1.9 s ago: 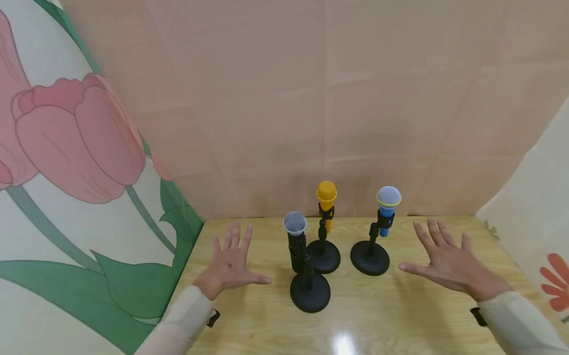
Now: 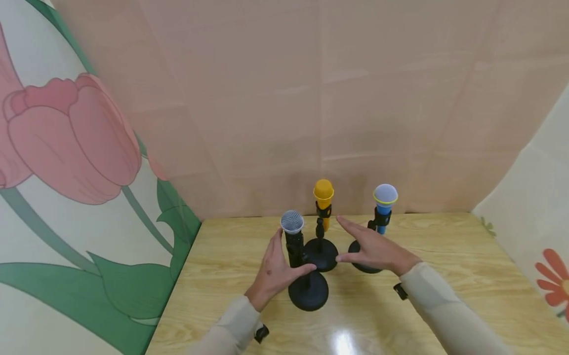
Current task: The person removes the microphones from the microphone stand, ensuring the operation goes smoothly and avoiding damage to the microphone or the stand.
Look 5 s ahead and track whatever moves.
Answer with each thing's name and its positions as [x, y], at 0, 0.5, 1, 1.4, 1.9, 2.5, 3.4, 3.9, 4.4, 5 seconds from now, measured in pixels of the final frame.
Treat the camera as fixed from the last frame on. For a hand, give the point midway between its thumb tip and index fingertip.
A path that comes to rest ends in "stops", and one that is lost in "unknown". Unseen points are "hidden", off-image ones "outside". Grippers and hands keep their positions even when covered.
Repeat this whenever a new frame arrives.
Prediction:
black microphone with silver mesh head: [294, 240] [294, 240] [294, 240] [294, 237] [302, 234] [310, 238] [316, 242] stops
right hand: [347, 237] [339, 236] [338, 236] [334, 237] [331, 235] [329, 234] [324, 236] [322, 234] stops

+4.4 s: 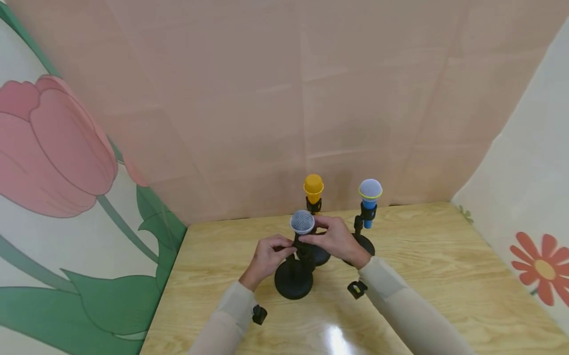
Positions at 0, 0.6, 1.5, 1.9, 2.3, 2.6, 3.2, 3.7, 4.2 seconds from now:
black microphone with silver mesh head: [304, 240] [305, 239] [303, 229] [304, 226] [304, 222] [303, 219] [304, 213] [304, 209] [311, 190]
right hand: [310, 233] [311, 230] [310, 217] [310, 212] [311, 208] [310, 204] [313, 195] [313, 191] [323, 169]

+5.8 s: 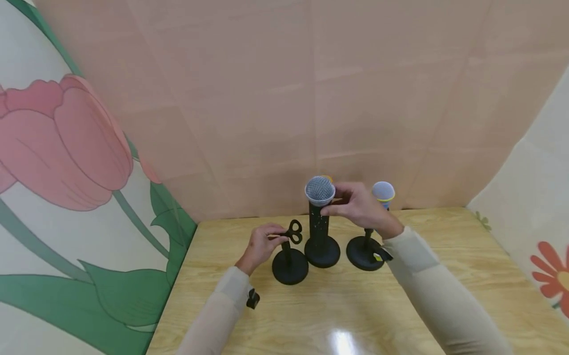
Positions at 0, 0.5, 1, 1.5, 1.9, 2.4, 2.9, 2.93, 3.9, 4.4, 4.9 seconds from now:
black microphone with silver mesh head: [319, 215] [317, 237] [310, 244] [302, 253] [300, 257] [296, 259] [293, 263] [293, 263] [287, 270] [285, 274] [285, 275]
black round-base microphone stand: [288, 251] [285, 243] [284, 237] [282, 232] [280, 228] [281, 225] [281, 221] [281, 221] [274, 215] stops
left hand: [299, 236] [295, 227] [292, 221] [290, 216] [289, 212] [288, 209] [287, 206] [287, 205] [280, 200] stops
right hand: [329, 204] [323, 219] [320, 228] [313, 235] [309, 237] [303, 239] [300, 242] [300, 242] [297, 250] [295, 257] [294, 259]

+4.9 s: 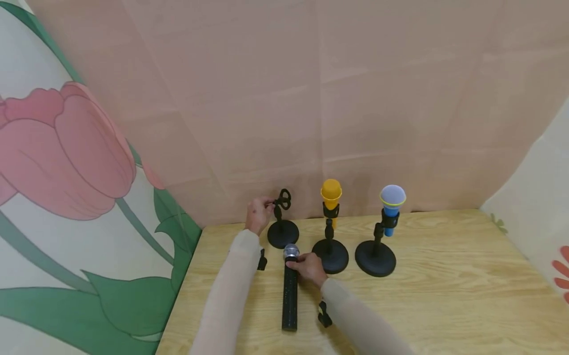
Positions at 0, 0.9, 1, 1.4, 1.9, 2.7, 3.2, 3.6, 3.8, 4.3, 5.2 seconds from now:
black microphone with silver mesh head: [291, 287] [290, 287] [290, 287] [291, 289] [292, 299] stops
yellow microphone: [332, 203] [332, 203] [332, 203] [332, 203] [332, 203] [332, 203] [332, 203] [332, 203] [330, 204] [331, 207] [338, 219]
black round-base microphone stand: [329, 238] [329, 238] [329, 238] [329, 238] [329, 238] [329, 238] [329, 238] [336, 240] [332, 240] [329, 244] [330, 250]
left hand: [285, 202] [286, 210] [287, 211] [291, 217] [303, 222] [331, 227] [342, 223] [344, 223] [342, 223] [338, 222] [338, 227]
right hand: [301, 265] [299, 264] [299, 265] [301, 265] [311, 256] [345, 244] [358, 230] [358, 224] [359, 223] [358, 220] [351, 214]

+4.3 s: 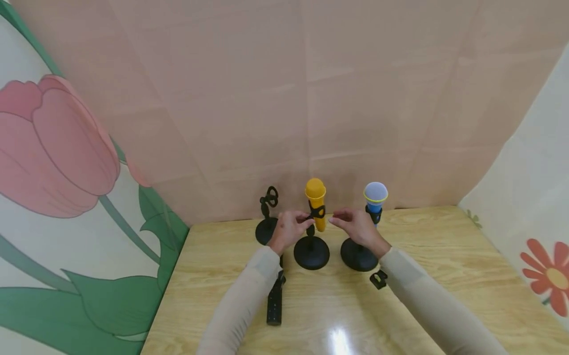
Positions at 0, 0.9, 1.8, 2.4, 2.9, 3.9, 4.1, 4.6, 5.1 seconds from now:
yellow microphone: [317, 204] [324, 216] [324, 216] [323, 213] [322, 210] [321, 202] [320, 199] [319, 191] [323, 178]
right hand: [343, 216] [336, 211] [331, 209] [330, 206] [330, 203] [329, 194] [327, 189] [326, 180] [331, 164]

